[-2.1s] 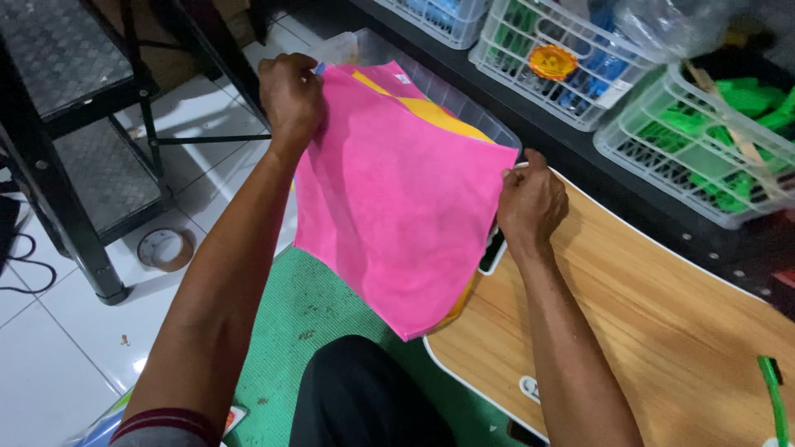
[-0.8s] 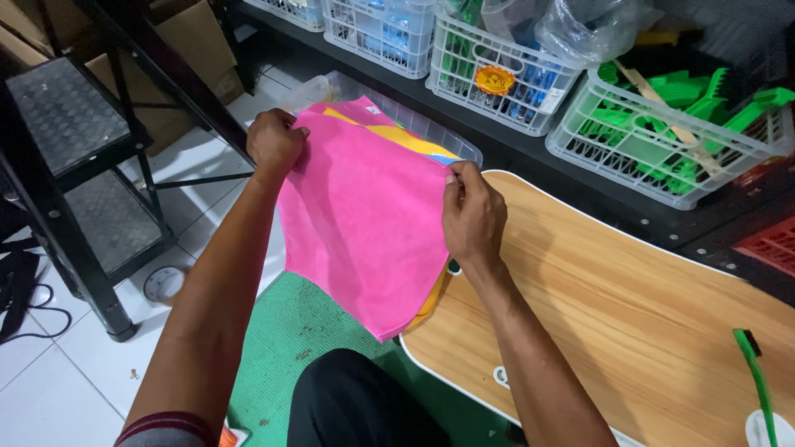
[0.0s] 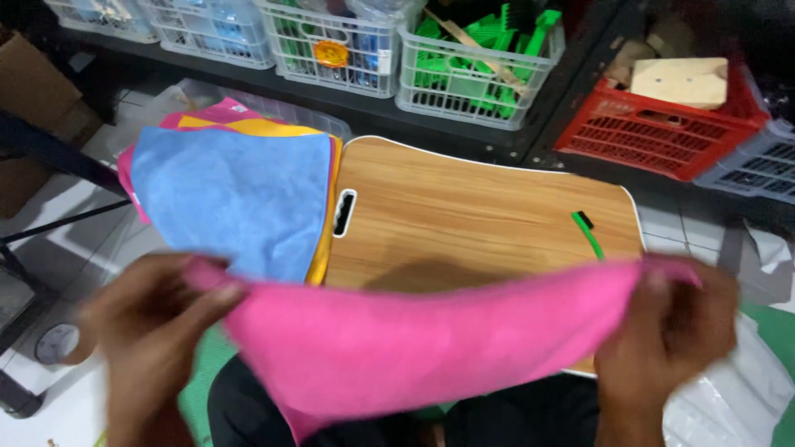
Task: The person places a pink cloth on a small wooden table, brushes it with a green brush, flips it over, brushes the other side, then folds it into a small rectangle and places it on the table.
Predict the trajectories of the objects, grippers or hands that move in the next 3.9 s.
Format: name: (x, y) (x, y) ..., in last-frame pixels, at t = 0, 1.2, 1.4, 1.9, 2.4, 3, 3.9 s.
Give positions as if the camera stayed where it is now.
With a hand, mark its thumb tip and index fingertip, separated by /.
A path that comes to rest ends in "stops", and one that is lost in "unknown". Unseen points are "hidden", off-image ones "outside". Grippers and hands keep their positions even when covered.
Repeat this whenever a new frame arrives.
pink cloth: (422, 348) (435, 264) (420, 257) stops
green brush: (591, 238) (458, 218) (362, 214) (515, 204) (470, 204) (481, 215) (438, 231)
left hand: (239, 292)/(215, 267) (378, 256)/(377, 227) (374, 258)/(372, 228) (369, 256)/(364, 220) (379, 253)/(363, 217) (391, 265)/(362, 218) (392, 276)/(359, 215)
right hand: (662, 270)/(655, 270) (477, 248)/(468, 217) (380, 243)/(364, 216) (534, 231)/(521, 209) (499, 238)/(482, 215) (510, 252)/(496, 228) (448, 256)/(458, 249)

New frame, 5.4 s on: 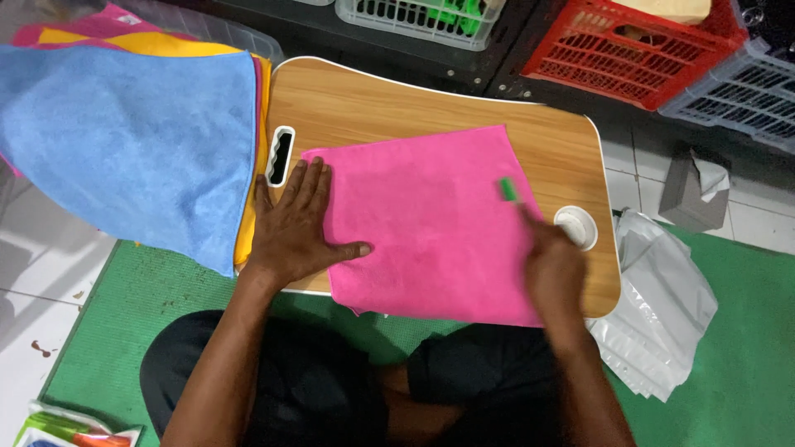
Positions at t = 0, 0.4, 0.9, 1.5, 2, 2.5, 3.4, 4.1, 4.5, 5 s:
pink cloth: (425, 228) (434, 230) (452, 197) (430, 200) (430, 200) (430, 200) (430, 200) (430, 200) (429, 212) (437, 203)
green brush: (517, 204) (476, 180) (394, 179) (427, 183) (496, 178) (566, 191) (409, 224) (490, 232) (530, 220) (525, 217)
left hand: (373, 246)/(329, 173) (378, 227)/(359, 172) (377, 220)/(344, 164) (378, 224)/(341, 162) (376, 233)/(337, 162) (368, 234)/(350, 174) (373, 257)/(360, 178) (397, 217)/(404, 179) (442, 182)/(450, 148) (438, 178)/(446, 130)
right hand: (537, 245)/(521, 222) (495, 214)/(475, 185) (418, 211)/(394, 180) (446, 222)/(438, 210) (514, 214)/(509, 205) (575, 232)/(569, 199) (442, 270)/(413, 230) (510, 268)/(501, 255) (545, 270)/(534, 237) (538, 266)/(528, 230)

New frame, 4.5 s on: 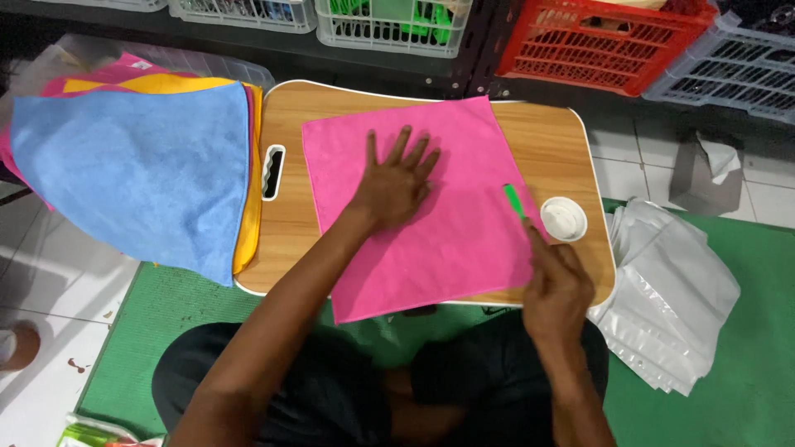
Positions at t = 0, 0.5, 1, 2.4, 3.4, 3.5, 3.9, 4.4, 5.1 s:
pink cloth: (422, 214) (424, 203) (407, 190) (407, 190) (432, 224) (435, 227) (449, 215) stops
green brush: (520, 212) (521, 207) (488, 233) (586, 269) (531, 260) (546, 223) (268, 205) (306, 147) (430, 90)
left hand: (433, 183)/(439, 150) (427, 180)/(431, 133) (372, 266)/(360, 209) (364, 286)/(352, 208) (319, 239)/(321, 196) (333, 256)/(324, 225) (329, 254)/(318, 235) (305, 260)/(302, 232) (312, 268)/(306, 237)
right hand: (540, 261)/(526, 229) (533, 258)/(519, 222) (524, 267)/(504, 237) (585, 283)/(613, 253) (524, 265)/(532, 242) (557, 233)/(556, 224) (365, 237)/(345, 220) (402, 174)/(386, 156) (480, 116)/(468, 98)

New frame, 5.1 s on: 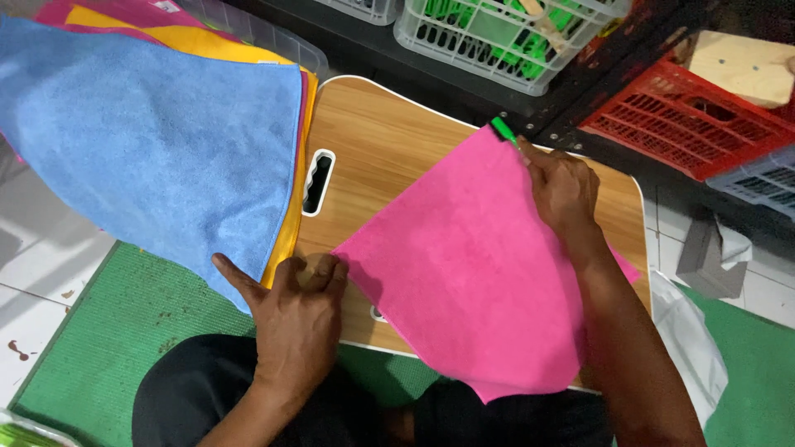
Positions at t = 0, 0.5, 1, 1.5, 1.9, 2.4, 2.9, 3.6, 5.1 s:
pink cloth: (478, 267) (478, 267) (478, 267) (478, 267) (490, 248) (492, 265) (531, 362) outside (484, 270)
green brush: (513, 139) (643, 269) (662, 273) (708, 305) (708, 305) (708, 305) (708, 305) (708, 305) (636, 265)
left hand: (338, 299)/(336, 263) (383, 309)/(380, 282) (390, 323)/(396, 284) (525, 362)/(552, 346) (475, 327)/(490, 319) (490, 313)/(480, 280) (434, 338)/(451, 321) (459, 375)/(550, 423) (376, 209)/(380, 177)
right hand: (532, 162)/(522, 140) (623, 271)/(636, 276) (616, 268)/(624, 261) (587, 302)/(584, 279) (562, 313)/(550, 296) (553, 292)/(535, 282) (603, 373)/(596, 337) outside (641, 284)/(642, 285)

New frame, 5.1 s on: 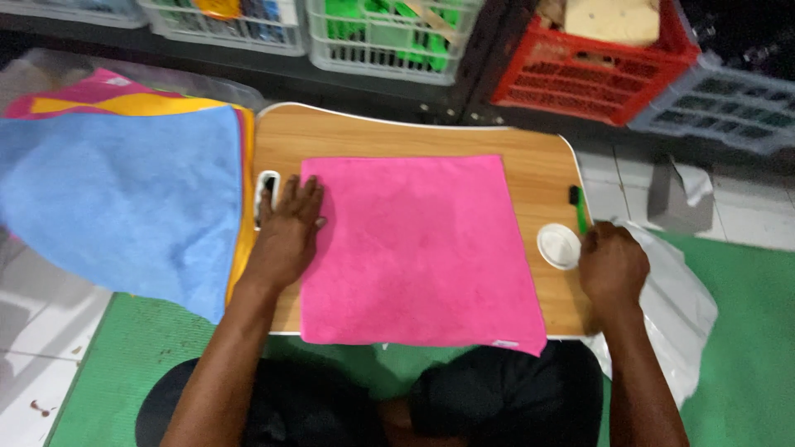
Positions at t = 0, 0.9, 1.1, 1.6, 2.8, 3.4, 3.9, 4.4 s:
pink cloth: (416, 248) (393, 243) (393, 243) (393, 243) (393, 243) (393, 243) (398, 252) (406, 226)
green brush: (581, 217) (392, 177) (525, 165) (461, 180) (462, 199) (477, 211) (459, 237) (390, 205)
left hand: (325, 218)/(324, 189) (329, 219)/(315, 181) (324, 217)/(310, 178) (341, 218)/(308, 175) (353, 226)/(306, 171) (353, 228)/(306, 173) (372, 228)/(363, 187) (347, 237)/(318, 183)
right hand: (594, 235)/(595, 236) (423, 206)/(400, 185) (539, 190)/(530, 173) (487, 209)/(471, 202) (484, 231)/(475, 233) (493, 249)/(489, 243) (478, 271)/(460, 248) (417, 241)/(393, 215)

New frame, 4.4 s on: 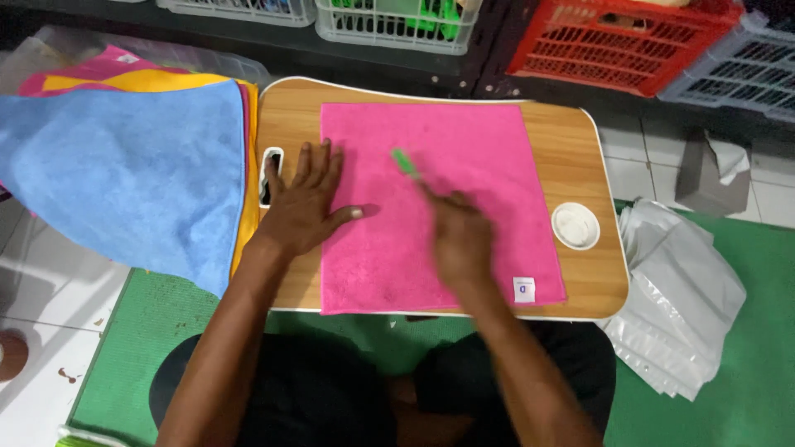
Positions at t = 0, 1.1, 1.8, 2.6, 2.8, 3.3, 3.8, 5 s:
green brush: (415, 175) (580, 191) (544, 191) (421, 217) (497, 222) (455, 249) (485, 265) (376, 231)
left hand: (369, 207)/(341, 153) (354, 203)/(339, 156) (354, 200)/(335, 153) (368, 242)/(357, 180) (368, 244)/(357, 184) (371, 246)/(355, 181) (368, 244)/(353, 178) (363, 342)/(372, 300)
right hand: (441, 214)/(417, 187) (586, 224)/(581, 202) (553, 236)/(550, 243) (446, 259)/(425, 232) (517, 264)/(497, 237) (482, 298)/(460, 260) (508, 302)/(487, 276) (412, 214)/(382, 223)

